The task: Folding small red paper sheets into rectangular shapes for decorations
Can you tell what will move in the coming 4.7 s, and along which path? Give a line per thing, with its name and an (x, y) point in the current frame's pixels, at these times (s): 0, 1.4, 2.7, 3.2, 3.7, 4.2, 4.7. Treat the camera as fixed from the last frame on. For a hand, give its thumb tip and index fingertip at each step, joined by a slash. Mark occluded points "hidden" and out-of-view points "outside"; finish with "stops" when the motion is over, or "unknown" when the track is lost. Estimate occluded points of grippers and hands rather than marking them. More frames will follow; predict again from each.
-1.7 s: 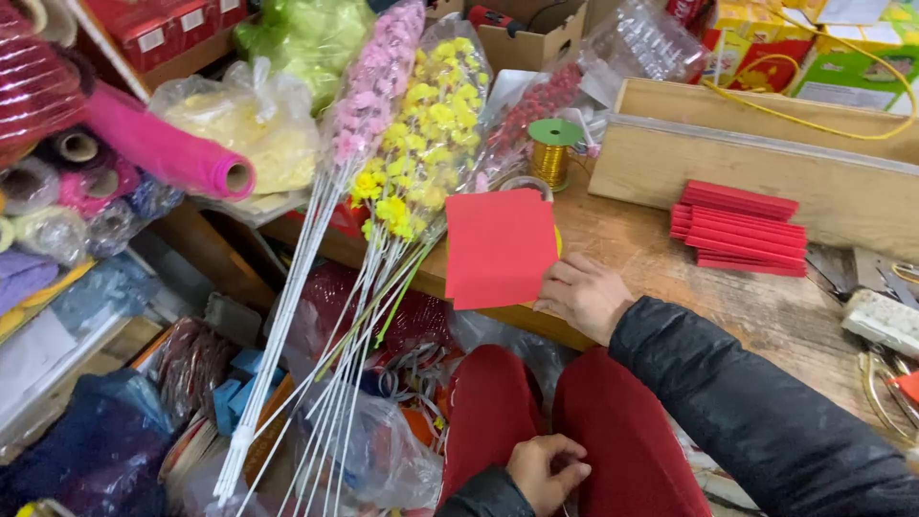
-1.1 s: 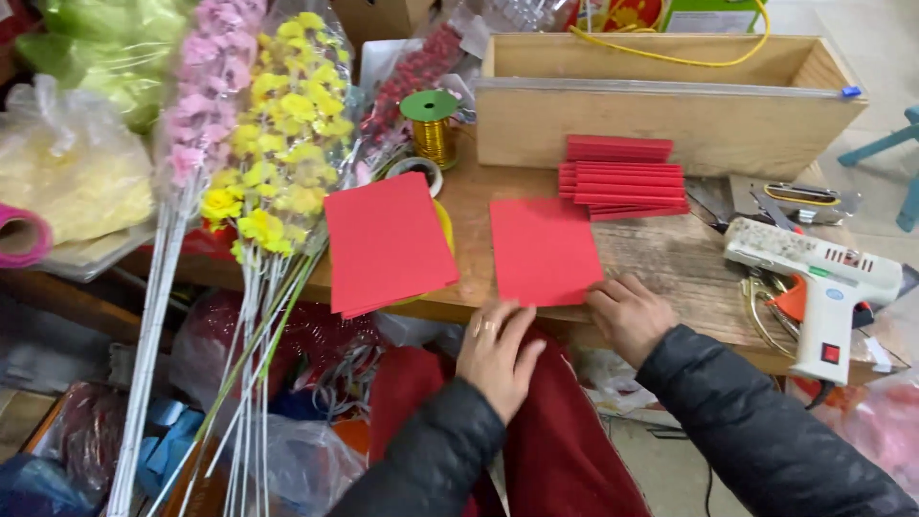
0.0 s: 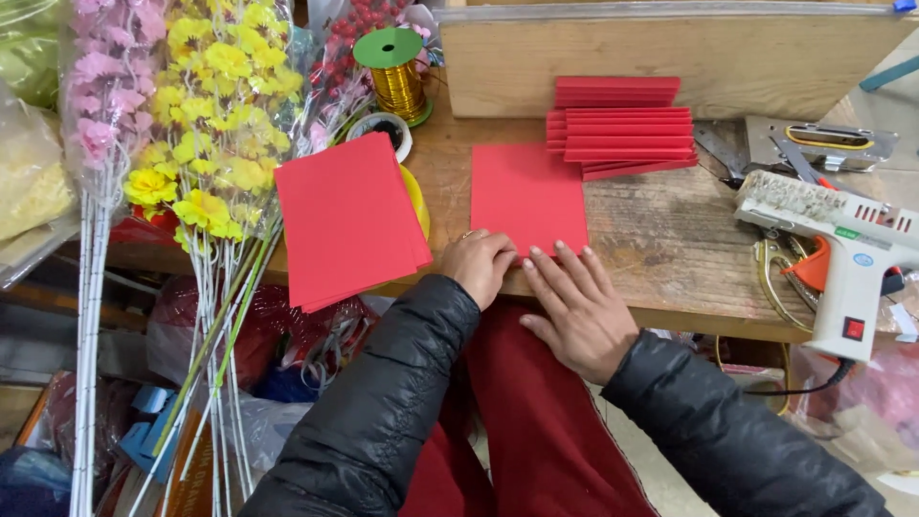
single red paper sheet: (528, 201) (521, 200) (532, 214) (550, 242) (555, 219) (530, 224) (532, 212)
left hand: (514, 257)/(510, 256) (550, 314)/(516, 264) (528, 312)/(472, 272) (586, 333)/(578, 304) (540, 298)/(512, 251) (524, 286)/(533, 266) (524, 269)/(531, 259)
right hand: (520, 317)/(523, 264) (525, 314)/(522, 261) (586, 312)/(590, 272) (582, 304)/(576, 297) (627, 269)/(615, 247) (580, 281)/(576, 258) (574, 252)/(571, 244)

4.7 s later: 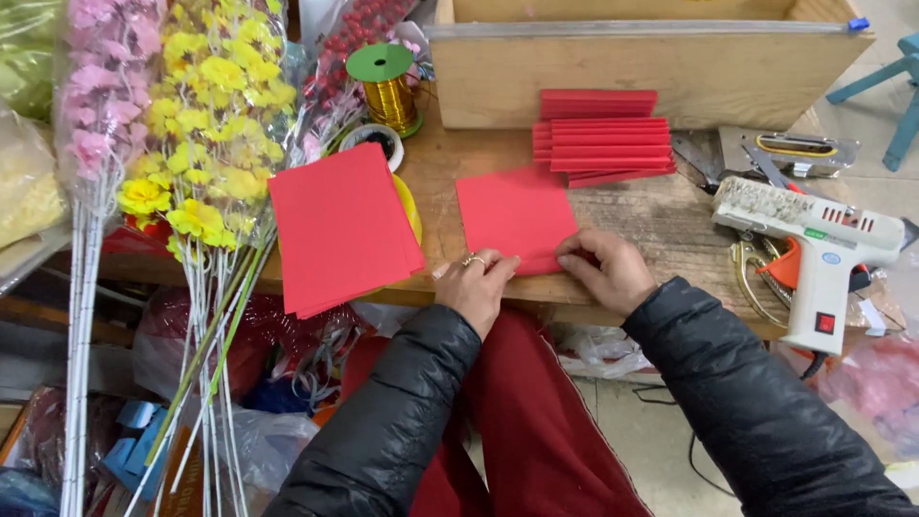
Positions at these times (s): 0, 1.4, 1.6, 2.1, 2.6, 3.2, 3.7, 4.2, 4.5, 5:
left hand: (511, 276)/(517, 266) (535, 324)/(523, 278) (534, 327)/(522, 277) (563, 341)/(555, 268) (532, 338)/(478, 282) (534, 340)/(471, 285) (474, 297)/(481, 258) (473, 297)/(478, 248) (472, 299)/(477, 249) (482, 267)/(479, 250)
right hand: (558, 259)/(555, 251) (534, 313)/(536, 276) (531, 312)/(531, 273) (583, 304)/(581, 267) (585, 306)/(581, 262) (561, 292)/(564, 271) (497, 282)/(495, 274) (491, 272)/(491, 263) stops

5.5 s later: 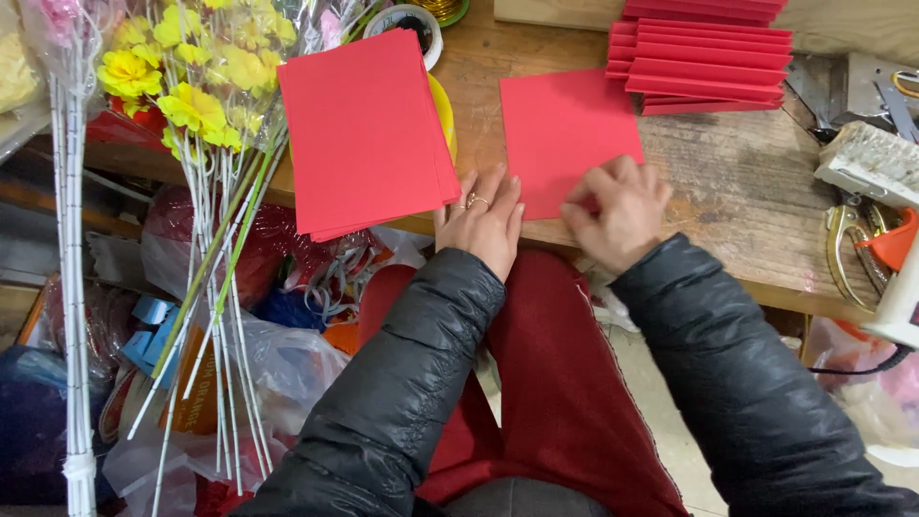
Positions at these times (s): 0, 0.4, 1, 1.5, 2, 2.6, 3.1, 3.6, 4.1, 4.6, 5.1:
single red paper sheet: (573, 144) (575, 144) (576, 143) (589, 174) (584, 96) (563, 147) (557, 149) (555, 152) (559, 157) stops
left hand: (522, 206)/(520, 177) (520, 206)/(518, 177) (601, 280)/(566, 206) (592, 300)/(556, 250) (540, 277)/(500, 232) (548, 200)/(558, 189) (552, 213)/(545, 205) (550, 221)/(544, 214) (528, 262)/(518, 206) (502, 259)/(499, 199) (477, 243)/(501, 189)
right hand: (569, 212)/(579, 201) (646, 202)/(662, 193) (649, 201)/(662, 197) (629, 269)/(630, 266) (654, 200)/(638, 182) (603, 200)/(604, 186) (599, 200)/(604, 191) (593, 207)/(598, 196) (597, 244)/(592, 205) (561, 248)/(572, 202) (534, 221)/(532, 212)

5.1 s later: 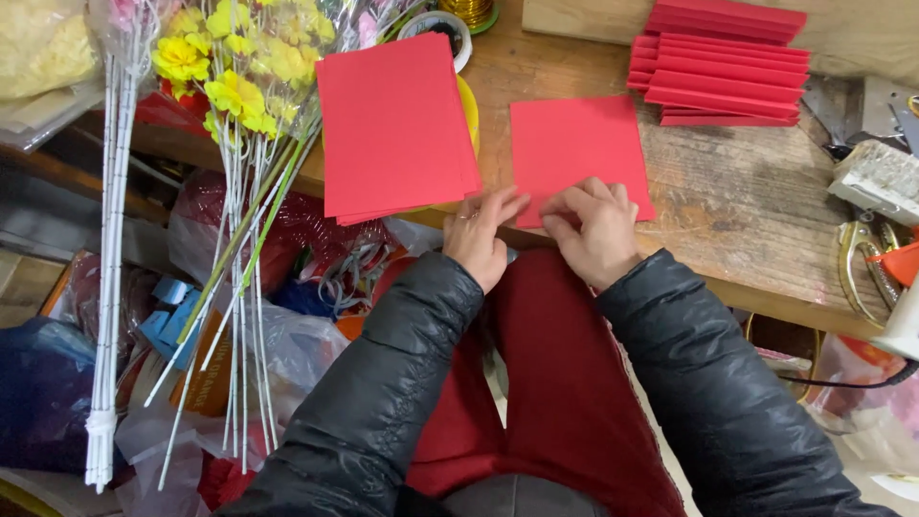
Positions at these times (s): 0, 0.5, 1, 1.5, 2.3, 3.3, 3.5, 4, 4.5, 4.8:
left hand: (491, 243)/(517, 192) (505, 230)/(521, 171) (510, 220)/(522, 172) (523, 199)/(525, 178) (531, 207)/(525, 184) (532, 205)/(526, 184) (533, 206)/(527, 183) (523, 209)/(521, 179) (507, 215)/(519, 187) (529, 243)/(538, 212)
right hand: (547, 224)/(546, 215) (550, 210)/(549, 201) (551, 210)/(549, 202) (551, 210)/(548, 205) (587, 207)/(572, 196) (561, 232)/(558, 205) (601, 236)/(599, 209) (656, 239)/(650, 205) (661, 238)/(665, 201) (658, 262)/(668, 240)

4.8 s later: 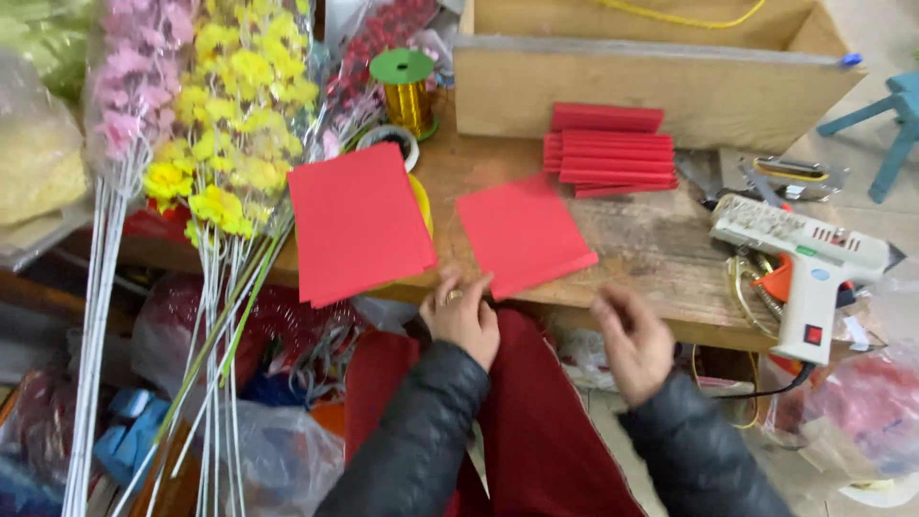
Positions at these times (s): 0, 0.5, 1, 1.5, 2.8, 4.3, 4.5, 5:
single red paper sheet: (526, 236) (548, 211) (524, 243) (526, 241) (515, 228) stops
left hand: (486, 307)/(490, 279) (489, 311)/(468, 275) (514, 289)/(520, 275) (513, 280)/(511, 270) (506, 274)/(505, 266) (536, 333)/(513, 272) stops
right hand: (592, 308)/(596, 290) (599, 275)/(598, 257) (557, 282)/(552, 266) (568, 272)/(570, 267) (557, 267)/(557, 259) (521, 292)/(520, 267) (528, 290)/(523, 268) (584, 287)/(574, 270)

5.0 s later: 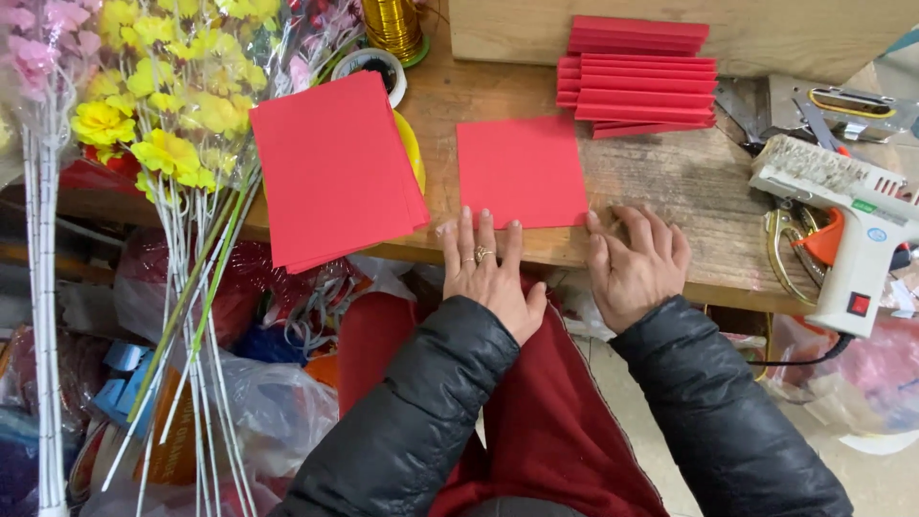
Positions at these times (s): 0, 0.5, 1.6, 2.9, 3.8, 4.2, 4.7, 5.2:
single red paper sheet: (521, 172) (521, 176) (549, 149) (532, 187) stops
left hand: (543, 296)/(515, 227) (550, 309)/(524, 221) (535, 269)/(489, 212) (521, 243)/(516, 231) (518, 277)/(516, 235) (532, 287)/(528, 235) (532, 291)/(533, 236) (531, 295)/(530, 237)
right hand: (597, 245)/(587, 226) (595, 247)/(587, 222) (620, 211)/(614, 193) (570, 220)/(575, 213) (583, 232)/(577, 219) (586, 248)/(576, 222) (562, 263)/(554, 225) (569, 255)/(565, 224)

